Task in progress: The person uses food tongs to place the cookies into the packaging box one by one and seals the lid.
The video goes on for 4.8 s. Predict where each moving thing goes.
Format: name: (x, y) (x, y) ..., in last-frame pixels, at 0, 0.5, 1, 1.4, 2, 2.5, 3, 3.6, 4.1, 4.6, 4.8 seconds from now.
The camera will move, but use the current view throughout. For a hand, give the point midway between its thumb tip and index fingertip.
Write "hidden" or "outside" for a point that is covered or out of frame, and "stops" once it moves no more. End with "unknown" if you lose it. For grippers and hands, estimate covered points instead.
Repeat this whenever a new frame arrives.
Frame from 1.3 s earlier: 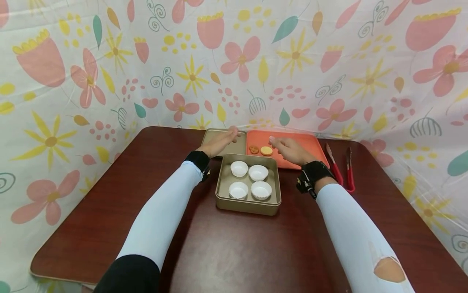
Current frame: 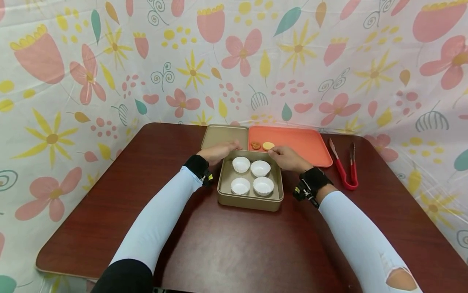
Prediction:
gold square tin box with paper cups: (250, 180) (250, 181) (250, 181) (250, 182) (250, 186) (251, 190) (251, 194) stops
left hand: (247, 145) (246, 148) (244, 149) (244, 149) (244, 153) (244, 156) (244, 159) (243, 159) (232, 166) stops
right hand: (277, 156) (278, 158) (275, 156) (276, 156) (276, 161) (277, 164) (275, 164) (276, 167) stops

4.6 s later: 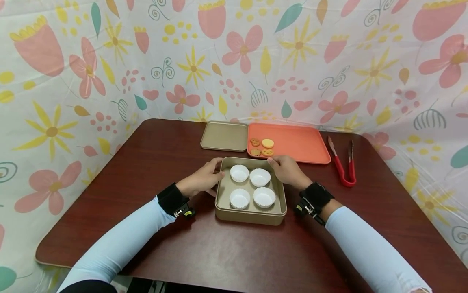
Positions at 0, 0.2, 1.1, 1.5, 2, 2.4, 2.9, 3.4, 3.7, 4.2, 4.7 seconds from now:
red-handled metal food tongs: (343, 162) (343, 162) (343, 162) (343, 162) (343, 162) (343, 162) (343, 160) (343, 160) (345, 158) (349, 157) (334, 141)
right hand: (280, 165) (279, 165) (309, 142) (330, 143) (353, 153) (354, 162) (349, 170) (349, 171) (351, 168) (357, 158) (344, 148)

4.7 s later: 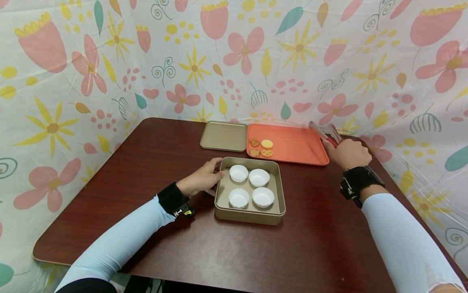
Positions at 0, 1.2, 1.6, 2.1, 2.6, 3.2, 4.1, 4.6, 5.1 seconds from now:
red-handled metal food tongs: (333, 142) (306, 139) (296, 141) (287, 145) (283, 148) (282, 148) (282, 148) (285, 147) (288, 138)
round pale yellow cookie: (267, 143) (267, 143) (267, 143) (267, 143) (267, 143) (268, 142) (268, 142) (269, 140) (271, 131)
right hand: (342, 149) (314, 148) (305, 152) (298, 155) (294, 157) (293, 159) (295, 158) (298, 157) (302, 149)

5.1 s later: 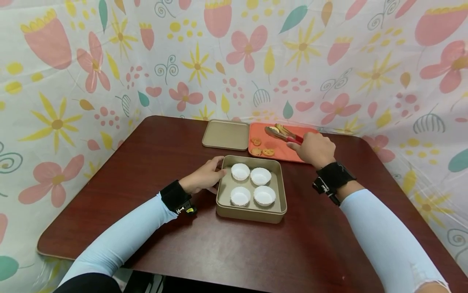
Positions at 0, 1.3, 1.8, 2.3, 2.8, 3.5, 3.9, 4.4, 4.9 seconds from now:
red-handled metal food tongs: (290, 138) (272, 144) (267, 160) (264, 167) (262, 172) (262, 173) (263, 172) (264, 159) (278, 145)
round pale yellow cookie: (273, 130) (249, 132) (244, 151) (242, 158) (240, 164) (239, 171) stops
right hand: (305, 149) (294, 157) (287, 174) (284, 180) (283, 183) (283, 186) (282, 183) (287, 174) (298, 159)

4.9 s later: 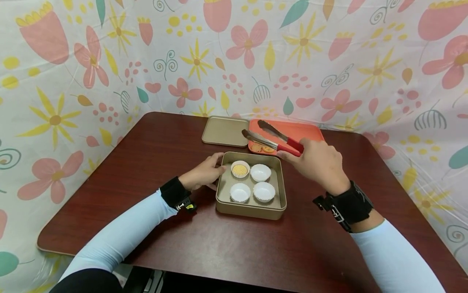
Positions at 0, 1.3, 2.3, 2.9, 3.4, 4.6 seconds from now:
red-handled metal food tongs: (278, 142) (291, 149) (289, 150) (290, 150) (290, 150) (293, 141)
golden pretzel-shaped cookie: (268, 149) (268, 149) (268, 149) (275, 146) (275, 146) (276, 134)
right hand: (298, 156) (306, 160) (304, 160) (305, 161) (306, 161) (311, 154)

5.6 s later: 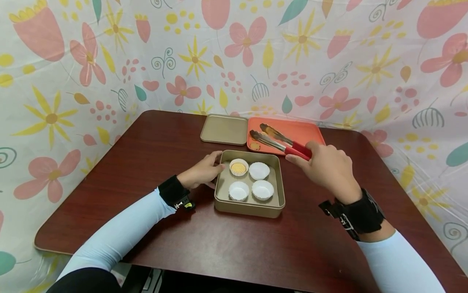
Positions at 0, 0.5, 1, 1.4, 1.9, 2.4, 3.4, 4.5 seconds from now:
red-handled metal food tongs: (284, 145) (283, 155) (283, 165) (282, 171) (281, 173) (281, 173) (281, 162) (281, 132)
golden pretzel-shaped cookie: (263, 133) (260, 146) (262, 157) (262, 165) (261, 167) (257, 173) stops
right hand: (307, 160) (306, 171) (306, 181) (303, 185) (302, 187) (302, 186) (303, 177) (301, 147)

